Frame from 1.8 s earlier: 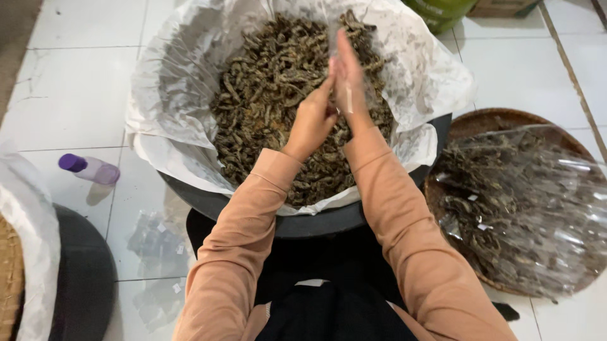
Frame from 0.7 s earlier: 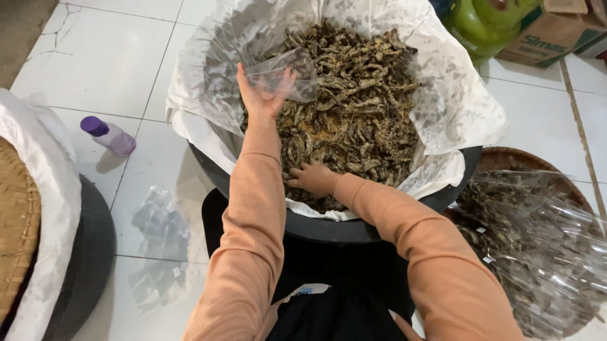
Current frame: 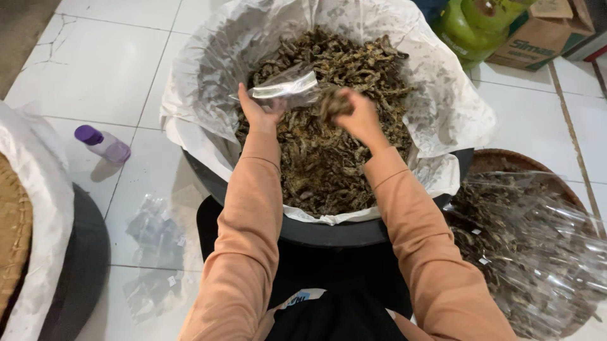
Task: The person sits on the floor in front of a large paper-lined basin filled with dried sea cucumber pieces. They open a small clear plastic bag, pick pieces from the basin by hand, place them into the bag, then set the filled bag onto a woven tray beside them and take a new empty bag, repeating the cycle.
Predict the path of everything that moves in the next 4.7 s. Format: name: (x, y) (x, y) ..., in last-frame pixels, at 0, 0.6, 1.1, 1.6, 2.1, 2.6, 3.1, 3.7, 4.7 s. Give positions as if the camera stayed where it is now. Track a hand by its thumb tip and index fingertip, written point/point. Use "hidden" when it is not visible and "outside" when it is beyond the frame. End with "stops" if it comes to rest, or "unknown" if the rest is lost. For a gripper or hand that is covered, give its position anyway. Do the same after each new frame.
small clear plastic bag: (283, 91) (299, 108) (300, 104) (303, 108) (316, 105) (284, 86) (297, 87) (299, 89) (279, 84)
handful of dried sea cucumber pieces: (334, 104) (356, 92) (335, 97) (327, 95) (303, 113) (277, 100) (287, 103) (287, 102) (268, 100)
left hand: (236, 77)/(254, 81) (268, 89)/(268, 107) (258, 93)/(258, 112) (269, 98)/(281, 104) (276, 102)/(301, 99) (246, 100)/(271, 82) (253, 99)/(281, 85) (254, 98)/(281, 88) (236, 99)/(261, 83)
right hand: (335, 117)/(331, 98) (366, 100)/(362, 78) (346, 116)/(354, 97) (333, 105)/(335, 84) (354, 86)/(347, 73) (357, 115)/(388, 95) (364, 132)/(375, 118) (349, 125)/(361, 110) (349, 117)/(360, 115)

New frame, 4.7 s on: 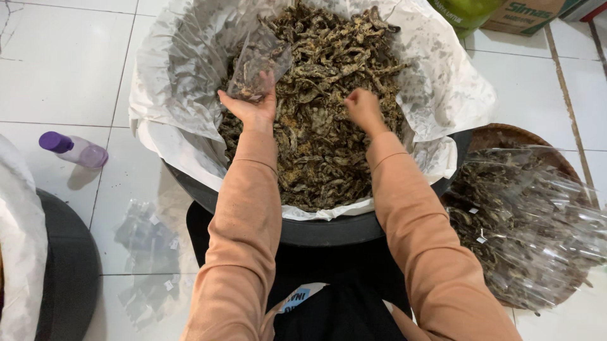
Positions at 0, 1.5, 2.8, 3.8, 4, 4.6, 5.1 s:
small clear plastic bag: (259, 66) (260, 67) (266, 64) (276, 64) (282, 65) (280, 71) (288, 65)
handful of dried sea cucumber pieces: (249, 85) (251, 86) (255, 84) (266, 84) (270, 85) hidden hidden
pale dried sea cucumber piece: hidden hidden (339, 97) (328, 18) (309, 18) (298, 85) (302, 60)
left hand: (213, 87)/(239, 67) (216, 89)/(242, 69) (222, 87)/(247, 68) (231, 84)/(257, 64) (235, 83)/(260, 65) (236, 70)/(261, 53) (236, 52)/(268, 42)
right hand: (338, 98)/(349, 96) (313, 115)/(331, 99) (335, 98)/(341, 97) (340, 4)/outside (320, 18)/(321, 14) (314, 124)/(309, 127) (316, 89)/(322, 91)

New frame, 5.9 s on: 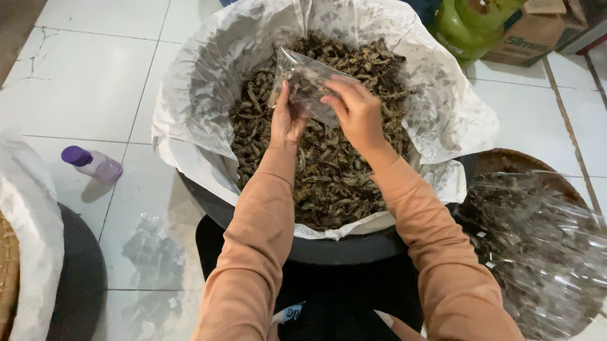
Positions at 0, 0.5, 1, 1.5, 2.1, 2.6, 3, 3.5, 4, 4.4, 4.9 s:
small clear plastic bag: (311, 87) (287, 92) (276, 88) (301, 93) (288, 104) (298, 105) (303, 102) (301, 100) (289, 94) (285, 91) (300, 89)
handful of dried sea cucumber pieces: hidden hidden (316, 108) (377, 72) (330, 92) (333, 94) (318, 101) (317, 100) (298, 99) (305, 97) (304, 84)
left hand: (283, 79)/(296, 73) (258, 84)/(271, 81) (240, 86)/(252, 79) (267, 92)/(279, 86) (259, 98)/(273, 91) (265, 98)/(280, 91) (274, 95)/(293, 89) (271, 95)/(289, 90) (264, 92)/(287, 87) (253, 89)/(268, 80) (262, 91)/(286, 81)
right hand: (325, 100)/(330, 85) (325, 100)/(318, 93) (305, 129)/(302, 105) (373, 73)/(395, 66) (327, 95)/(324, 100) (329, 109)/(335, 91) (324, 116)/(323, 110) (332, 104)/(334, 96) (325, 118)/(319, 106) (329, 108)/(329, 99) (346, 89)/(347, 85)

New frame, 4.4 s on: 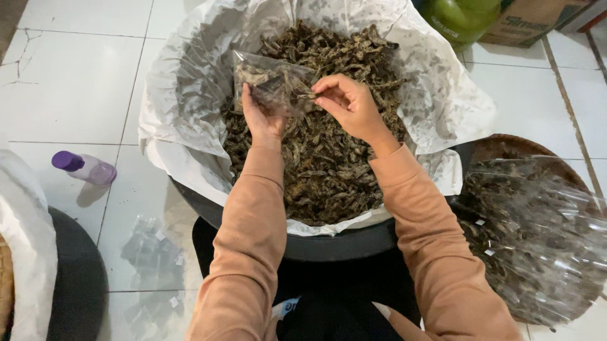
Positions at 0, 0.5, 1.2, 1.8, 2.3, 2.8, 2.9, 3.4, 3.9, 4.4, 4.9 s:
small clear plastic bag: (275, 83) (290, 80) (290, 86) (367, 109) (528, 216) (490, 237) (490, 234) hidden hidden hidden hidden
small clear plastic bag: hidden hidden hidden hidden hidden hidden hidden (171, 265) (142, 249) (153, 234) (141, 171)
handful of dried sea cucumber pieces: (294, 89) (294, 76) (286, 86) (359, 104) (514, 210) hidden hidden hidden hidden hidden hidden
left hand: (243, 83)/(258, 73) (252, 84)/(276, 73) (255, 86)/(281, 75) (342, 103)/(365, 108) (170, 210)/(137, 193) (192, 263)/(163, 260) (191, 266)/(164, 260) (167, 259)/(153, 268) (118, 228)/(90, 235) (127, 217)/(104, 211) (116, 156)/(114, 151)
right hand: (319, 100)/(320, 91) (337, 79)/(338, 75) (321, 97)/(317, 79) (380, 148)/(393, 101) (533, 250)/(552, 209) (490, 240)/(472, 223) (509, 228)/(499, 214) (497, 200)/(494, 190) (354, 125)/(349, 120) (324, 119)/(319, 114) (324, 118)/(320, 111)

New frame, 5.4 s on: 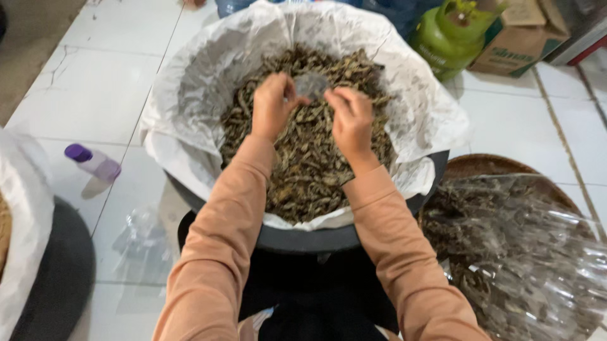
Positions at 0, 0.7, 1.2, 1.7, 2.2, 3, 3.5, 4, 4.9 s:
small clear plastic bag: (310, 87) (282, 125) (277, 80) (326, 97) (305, 101) (269, 112) (271, 108) (282, 101) (269, 103)
handful of dried sea cucumber pieces: hidden hidden hidden hidden hidden (299, 77) (302, 75) (320, 46) (256, 120)
left hand: (310, 101)/(289, 93) (316, 115)/(319, 113) (266, 87)/(258, 86) (334, 125)/(326, 111) (318, 106)/(305, 83) (227, 122)/(242, 129) (228, 117)/(247, 126) (242, 114)/(261, 110) (227, 116)/(247, 109)
right hand: (334, 99)/(328, 95) (314, 133)/(312, 128) (295, 133)/(291, 103) (319, 119)/(335, 84) (304, 131)/(304, 97) (269, 95)/(286, 62) (291, 84)/(289, 81) (323, 57)/(321, 40) (278, 107)/(306, 80)

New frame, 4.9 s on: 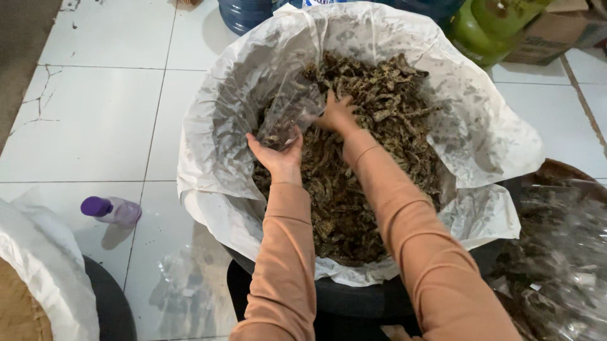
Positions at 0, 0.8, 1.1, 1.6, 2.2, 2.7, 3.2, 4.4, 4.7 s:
small clear plastic bag: (290, 114) (307, 108) (315, 110) (307, 113) (303, 112) (292, 113) (288, 115) (317, 117) (279, 115)
handful of dried sea cucumber pieces: (279, 134) (293, 130) (296, 126) (296, 127) (283, 104) (275, 112) (275, 118) (300, 111) (266, 121)
handful of dried sea cucumber pieces: (338, 99) (381, 85) (363, 94) (330, 100) (301, 117) (293, 123) (287, 128) (313, 132) (276, 129)
long dried sea cucumber piece: hidden hidden hidden hidden hidden (378, 116) (347, 122) (316, 105) (270, 109)
left hand: (247, 134)/(265, 122) (261, 127)/(286, 119) (266, 118)/(297, 106) (276, 120)/(292, 107) (267, 112)/(282, 103) (259, 114)/(271, 103) (258, 117)/(267, 108) (280, 117)/(298, 103) (242, 127)/(255, 112)
right hand: (302, 118)/(330, 85) (387, 102)/(367, 69) (373, 108)/(349, 89) (327, 118)/(325, 95) (333, 144)/(324, 128) (347, 139)/(364, 122) (366, 121)/(374, 115) (346, 137)/(329, 128) (332, 158)/(314, 143)

